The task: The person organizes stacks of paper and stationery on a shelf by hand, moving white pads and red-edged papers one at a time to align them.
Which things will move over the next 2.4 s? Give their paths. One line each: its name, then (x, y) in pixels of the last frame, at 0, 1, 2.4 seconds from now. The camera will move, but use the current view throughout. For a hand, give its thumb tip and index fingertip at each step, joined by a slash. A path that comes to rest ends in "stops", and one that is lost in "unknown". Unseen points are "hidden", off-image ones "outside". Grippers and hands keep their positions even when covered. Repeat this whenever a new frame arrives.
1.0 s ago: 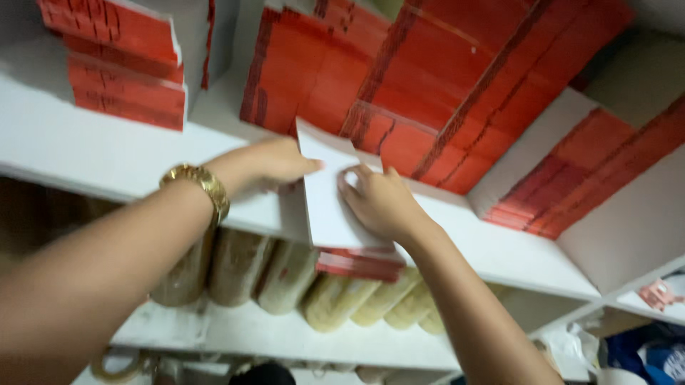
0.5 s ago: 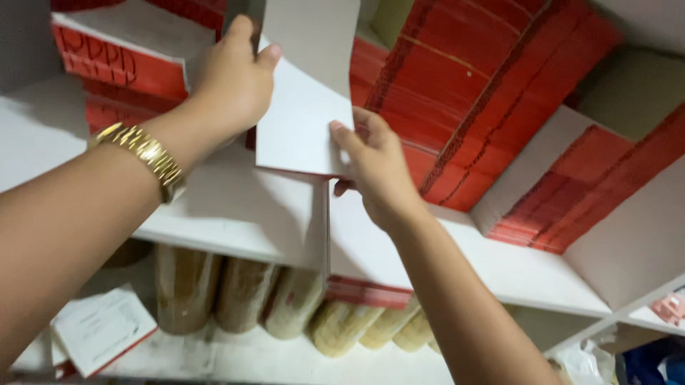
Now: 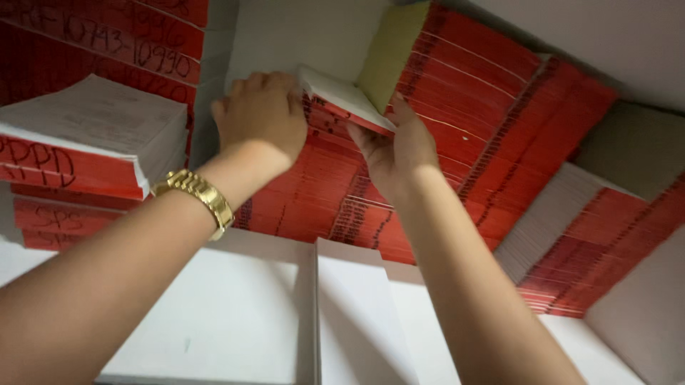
white paper pad with red binding: (345, 102) (317, 88) (316, 87)
left hand: (296, 97)/(288, 95) (293, 121)/(294, 94) (299, 97)/(295, 105)
right hand: (395, 106)/(385, 120) (327, 104)/(325, 93) (327, 111)/(323, 91)

